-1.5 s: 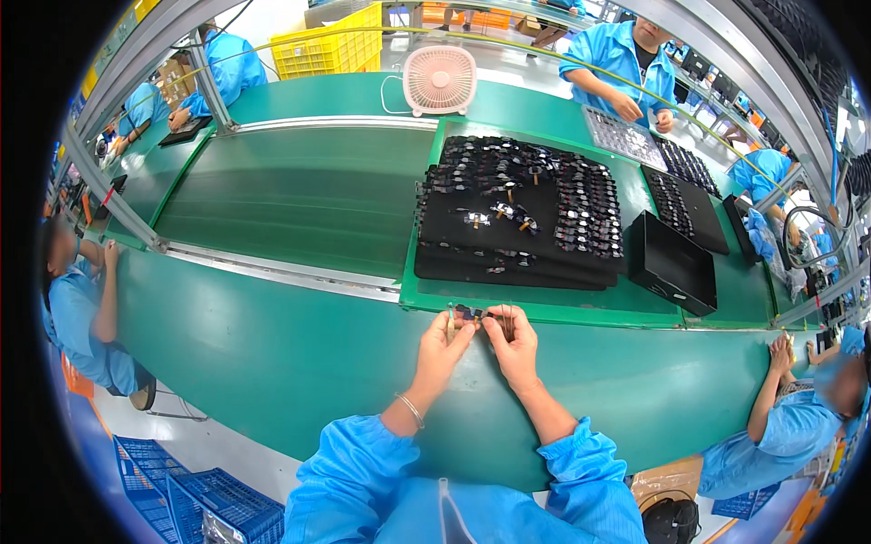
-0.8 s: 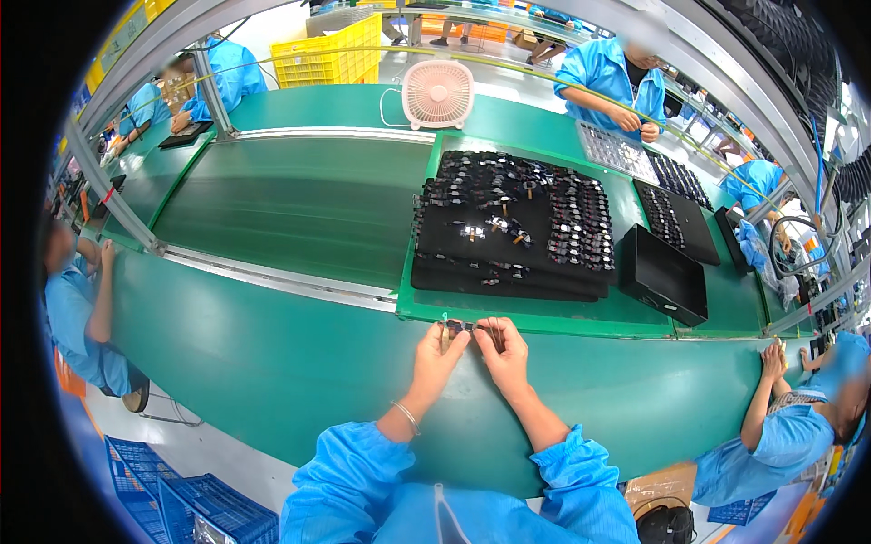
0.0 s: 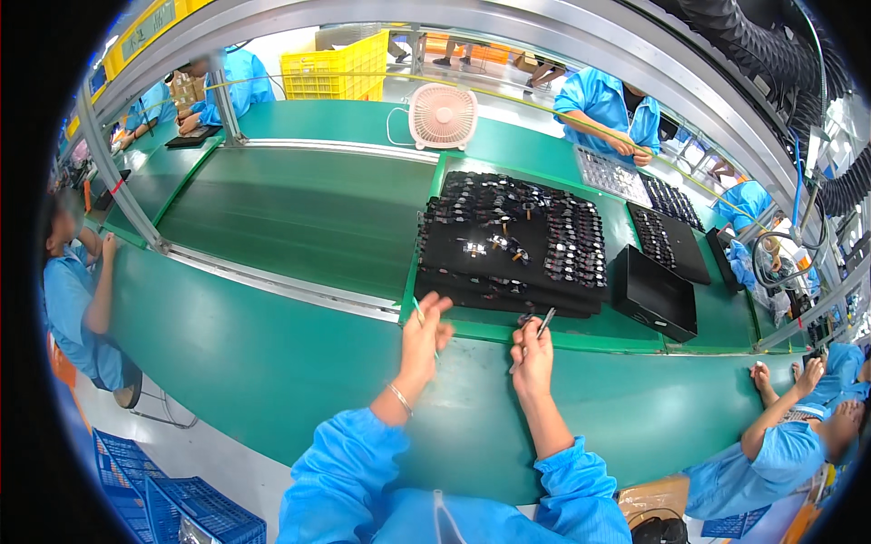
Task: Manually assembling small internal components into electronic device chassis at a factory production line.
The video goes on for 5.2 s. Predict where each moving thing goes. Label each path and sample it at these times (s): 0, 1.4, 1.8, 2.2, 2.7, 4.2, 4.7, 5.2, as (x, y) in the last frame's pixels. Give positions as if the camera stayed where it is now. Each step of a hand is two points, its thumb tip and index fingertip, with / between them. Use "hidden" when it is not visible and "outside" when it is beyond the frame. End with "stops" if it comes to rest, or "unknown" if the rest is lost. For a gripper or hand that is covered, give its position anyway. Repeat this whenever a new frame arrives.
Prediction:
metal tweezers: (536, 335) (579, 305) (567, 312) (535, 260) (432, 348) (431, 350) (428, 343) (433, 354)
wooden stick with green tips: (419, 313) (430, 279) (417, 297) (445, 342) (395, 296) (410, 227) (408, 275) (406, 338)
small black component with flex cable: (525, 321) (553, 310) (536, 320) (513, 262) (502, 259) stops
left hand: (436, 307)/(434, 296) (438, 277)/(438, 272) (426, 292)/(430, 286) (454, 339)/(462, 335) (405, 290)/(407, 281) (415, 224)/(416, 226) (405, 222)/(403, 216) (422, 332)/(428, 326)
right hand: (532, 325)/(529, 324) (564, 302)/(561, 300) (547, 311)/(545, 310) (525, 263)/(531, 258) (439, 339)/(423, 353) (438, 344)/(420, 354) (436, 345)/(422, 348) (435, 345)/(422, 344)

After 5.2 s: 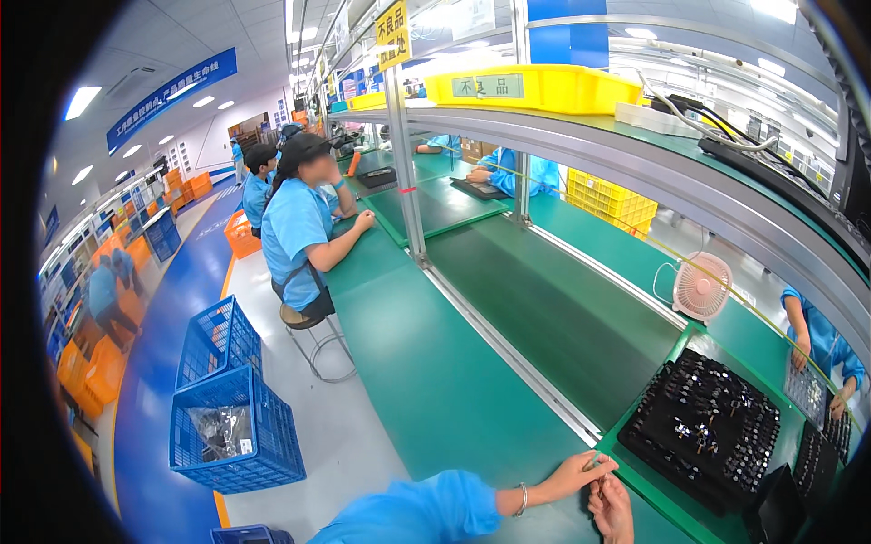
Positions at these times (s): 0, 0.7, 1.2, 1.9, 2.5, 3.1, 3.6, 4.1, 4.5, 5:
metal tweezers: (600, 487) (618, 482) (622, 478) (641, 482) (614, 462) (642, 483) (614, 461) (645, 468) (633, 477) outside
wooden stick with green tips: (592, 464) (586, 444) (582, 451) (585, 452) (571, 457) (595, 470) (582, 463) (605, 456) (613, 494) (620, 537)
left hand: (609, 466)/(612, 464) (581, 433)/(592, 438) (588, 440)/(597, 441) (584, 439)/(591, 438) (569, 452)/(576, 443) (592, 477)/(598, 467) (580, 467)/(583, 459) (582, 453)/(583, 445) (579, 449)/(584, 440) (615, 520)/(605, 523)
right hand: (608, 481)/(598, 475) (621, 485)/(625, 476) (616, 481)/(628, 467) (630, 480)/(634, 471) (609, 462)/(611, 451) (630, 477)/(631, 469) (598, 462)/(596, 461) (627, 465)/(622, 462) (616, 479)/(606, 483) outside

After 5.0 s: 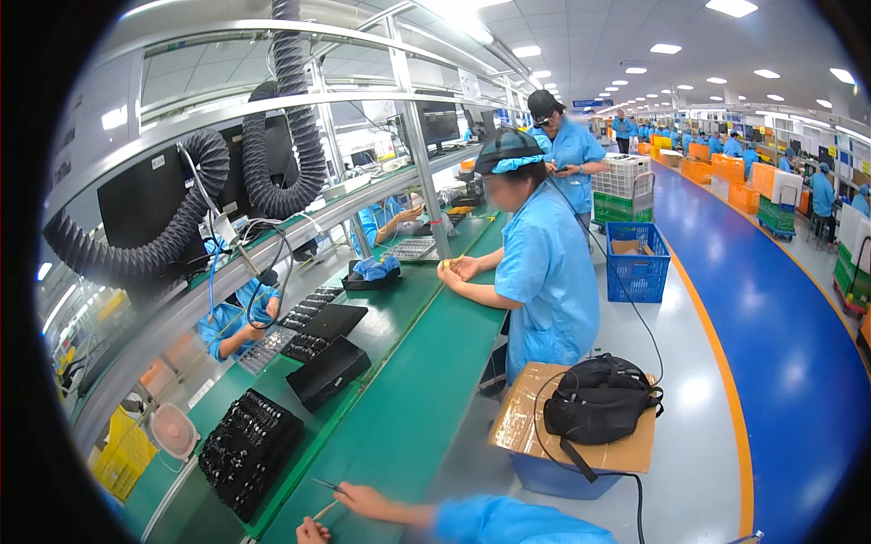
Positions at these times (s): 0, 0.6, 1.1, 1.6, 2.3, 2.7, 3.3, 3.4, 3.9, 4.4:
left hand: (307, 519)/(317, 525) (302, 512)/(313, 522) (309, 518)/(319, 525) (312, 519)/(319, 522) (314, 520)/(316, 519) (318, 520)/(316, 517) (324, 516)/(321, 512) stops

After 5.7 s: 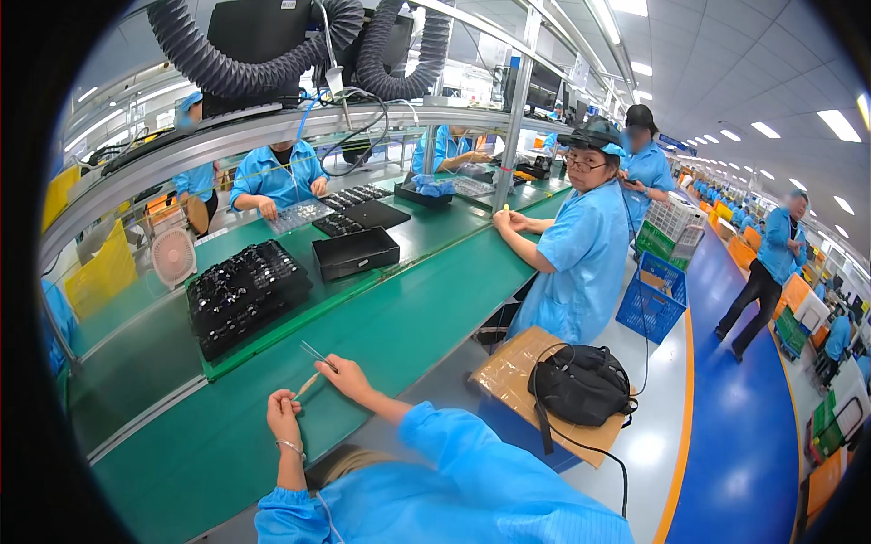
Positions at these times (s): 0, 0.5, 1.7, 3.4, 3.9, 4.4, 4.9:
metal tweezers: (320, 356) (323, 355) (296, 351) (299, 335) (291, 335) (314, 312) (314, 315)
wooden stick with green tips: (306, 385) (312, 388) (273, 351) (275, 359) (282, 354) (292, 339) (291, 339)
left hand: (285, 397)/(287, 392) (295, 404)/(292, 398) (273, 351)/(269, 342) (278, 361)/(275, 353) stops
right hand: (317, 364)/(328, 370) (321, 363)/(332, 373) (294, 361)/(293, 365) (289, 344)/(287, 342) (283, 344)/(280, 347) (303, 320)/(300, 321) (304, 320)/(301, 321)

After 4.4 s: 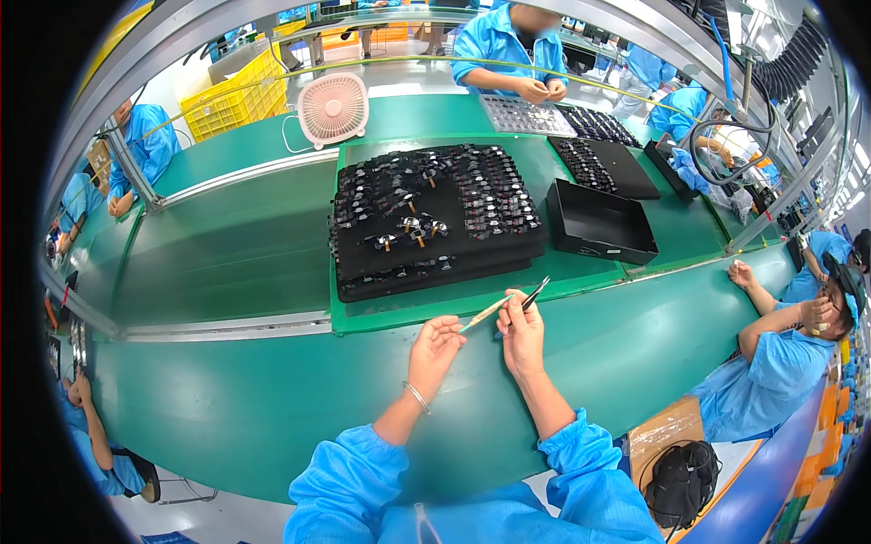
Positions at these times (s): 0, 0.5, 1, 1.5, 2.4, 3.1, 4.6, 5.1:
metal tweezers: (533, 295) (531, 297) (534, 300) (582, 275) (600, 274) (430, 283) (436, 231) (397, 203)
wooden stick with green tips: (486, 313) (485, 311) (488, 314) (531, 295) (550, 296) (381, 339) (353, 220) (316, 199)
left hand: (459, 341)/(454, 322) (457, 334)/(449, 320) (454, 334)/(450, 322) (553, 487)/(563, 450) (509, 433)/(500, 390) outside/(652, 539) (332, 210)/(338, 189) (322, 196)/(328, 181)
right hand: (515, 299)/(507, 294) (515, 298)/(508, 293) (519, 297)/(512, 298) (566, 276)/(557, 277) (590, 272)/(576, 275) (406, 307)/(399, 304) (395, 231)/(397, 224) (400, 219)/(389, 216)

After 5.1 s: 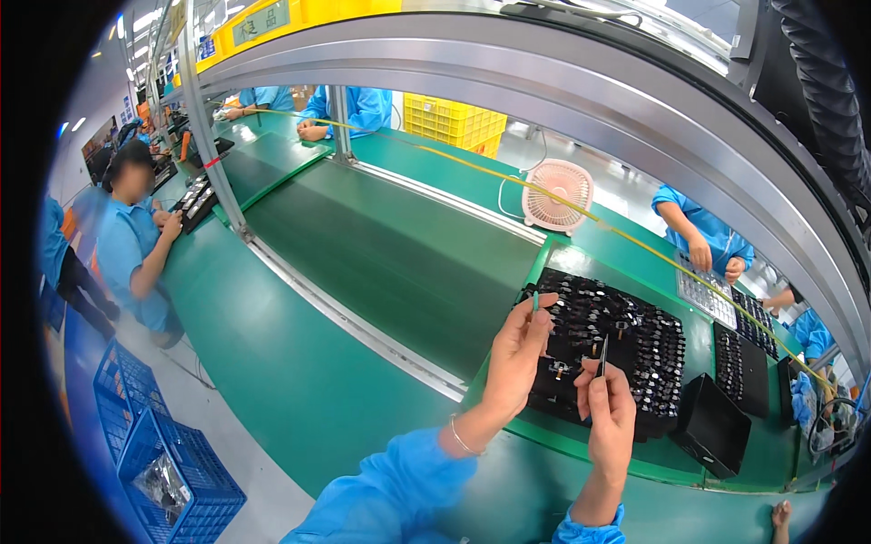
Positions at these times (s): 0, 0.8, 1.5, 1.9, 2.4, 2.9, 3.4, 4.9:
metal tweezers: (603, 360) (600, 367) (597, 373) (597, 376) (592, 375) (601, 382) (608, 378) (580, 382)
wooden stick with green tips: (536, 310) (527, 311) (566, 351) (569, 372) (577, 359) (578, 364) (584, 362) (551, 360)
left hand: (546, 315)/(554, 298) (520, 312)/(549, 301) (560, 357)/(570, 333) (573, 366)/(585, 344) (574, 369)/(585, 345) (577, 371)/(584, 345) (578, 371)/(584, 351) (546, 366)/(552, 352)
right hand: (599, 378)/(588, 364) (518, 426)/(528, 402) (601, 399)/(609, 386) (596, 392)/(608, 379) (591, 396)/(599, 384) (601, 400)/(610, 388) (611, 396)/(618, 384) (584, 407)/(600, 391)

